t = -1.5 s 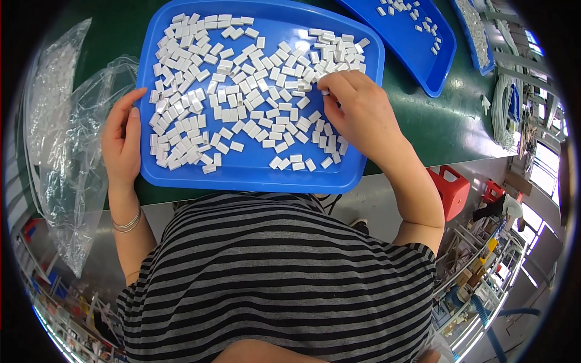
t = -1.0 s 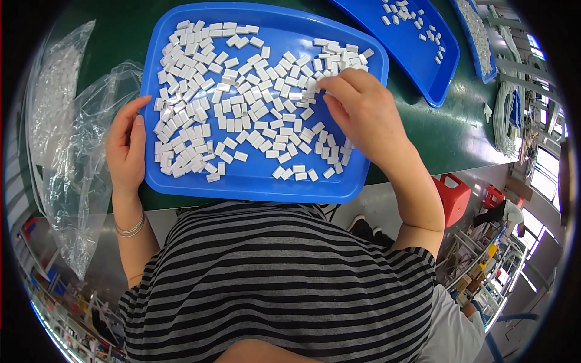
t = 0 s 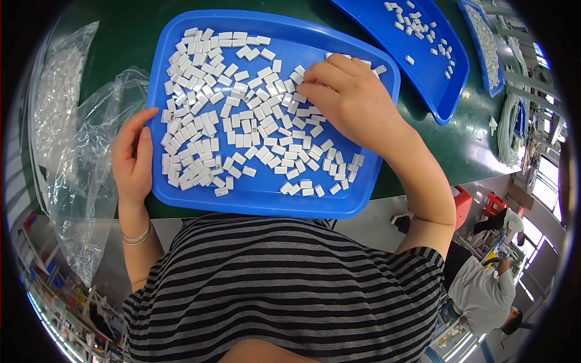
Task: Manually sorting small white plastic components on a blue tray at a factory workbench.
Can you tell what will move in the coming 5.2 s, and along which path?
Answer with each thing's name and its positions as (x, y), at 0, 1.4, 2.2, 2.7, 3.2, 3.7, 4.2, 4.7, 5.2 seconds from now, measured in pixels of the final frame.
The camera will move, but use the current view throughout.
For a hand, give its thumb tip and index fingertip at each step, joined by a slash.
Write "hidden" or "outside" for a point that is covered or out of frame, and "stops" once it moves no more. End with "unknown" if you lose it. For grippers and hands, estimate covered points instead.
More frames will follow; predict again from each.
small white plastic piece: (300, 95) (420, 55) stops
small white plastic piece: hidden hidden (275, 77) (409, 28) hidden hidden hidden hidden hidden
small white plastic piece: hidden hidden hidden hidden hidden hidden hidden (217, 160) (415, 30)
right hand: (319, 99)/(310, 90) (343, 114)/(341, 92) (281, 75)/(279, 68) (415, 35)/(414, 25) (344, 122)/(339, 103) (273, 115)/(269, 105) (275, 120)/(273, 110) (232, 161)/(228, 153) (417, 35)/(421, 28)

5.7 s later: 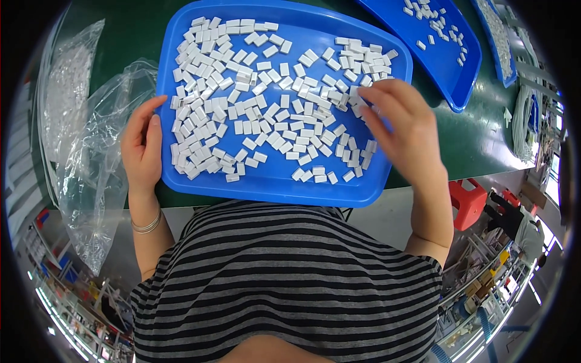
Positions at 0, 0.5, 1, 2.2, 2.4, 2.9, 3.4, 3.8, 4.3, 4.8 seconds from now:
small white plastic piece: hidden (294, 114) (320, 95) hidden hidden hidden hidden hidden hidden hidden
small white plastic piece: hidden hidden hidden hidden hidden hidden hidden hidden (298, 137) (419, 31)
right hand: (368, 109)/(366, 94) (308, 124)/(302, 112) (326, 90)/(313, 93) (319, 157)/(297, 144) (387, 116)/(382, 98) (364, 154)/(365, 146) (336, 144)/(334, 130) (325, 138)/(317, 126) (316, 147)/(310, 133) (419, 36)/(425, 23)

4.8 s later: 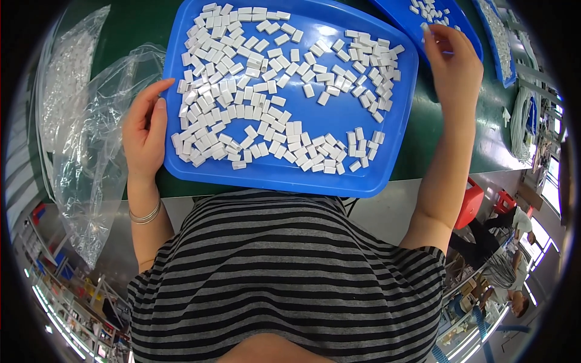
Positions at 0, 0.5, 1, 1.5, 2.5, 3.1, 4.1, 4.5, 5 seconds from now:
small white plastic piece: hidden hidden (309, 123) (375, 73) hidden hidden hidden hidden hidden
left hand: (160, 102)/(169, 82) (162, 101)/(172, 82) (167, 101)/(175, 81) (164, 102)/(173, 81) (153, 110)/(160, 90) (155, 110)/(162, 90) (158, 108)/(166, 89) stops
right hand: (424, 32)/(431, 20) (302, 137)/(295, 120) (314, 130)/(305, 114) (383, 71)/(366, 60) (367, 92)/(365, 70) (351, 81)/(349, 70) (364, 48)/(365, 37) (362, 93)/(360, 63) (339, 99)/(334, 80)

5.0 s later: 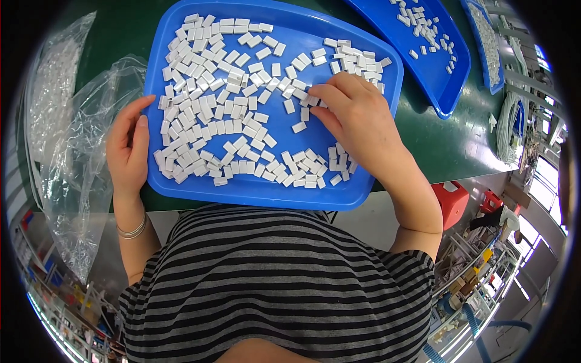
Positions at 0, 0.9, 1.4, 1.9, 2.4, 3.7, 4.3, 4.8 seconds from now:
small white plastic piece: hidden (348, 111) (421, 53) hidden hidden hidden hidden hidden
right hand: (321, 112)/(317, 94) (352, 120)/(350, 104) (421, 61)/(427, 43) (363, 121)/(356, 104) (356, 161)/(355, 151) (373, 180)/(374, 172) (333, 179)/(324, 161) (316, 182)/(311, 175)

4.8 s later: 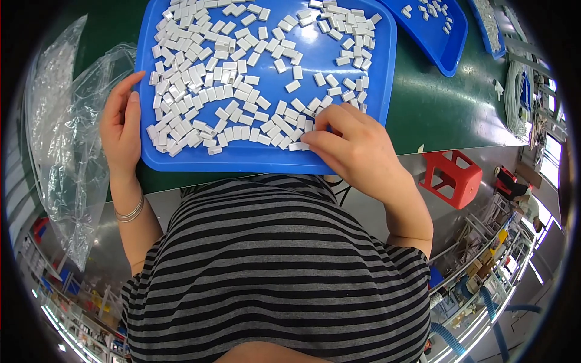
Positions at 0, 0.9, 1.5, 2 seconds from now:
small white plastic piece: (304, 145) (345, 116) hidden hidden
left hand: (132, 96)/(139, 75) (136, 96)/(142, 75) (134, 98)/(141, 78) (129, 107)/(135, 87)
right hand: (320, 148)/(314, 140) (349, 116)/(334, 95) (429, 10)/outside (361, 69)/(340, 47)

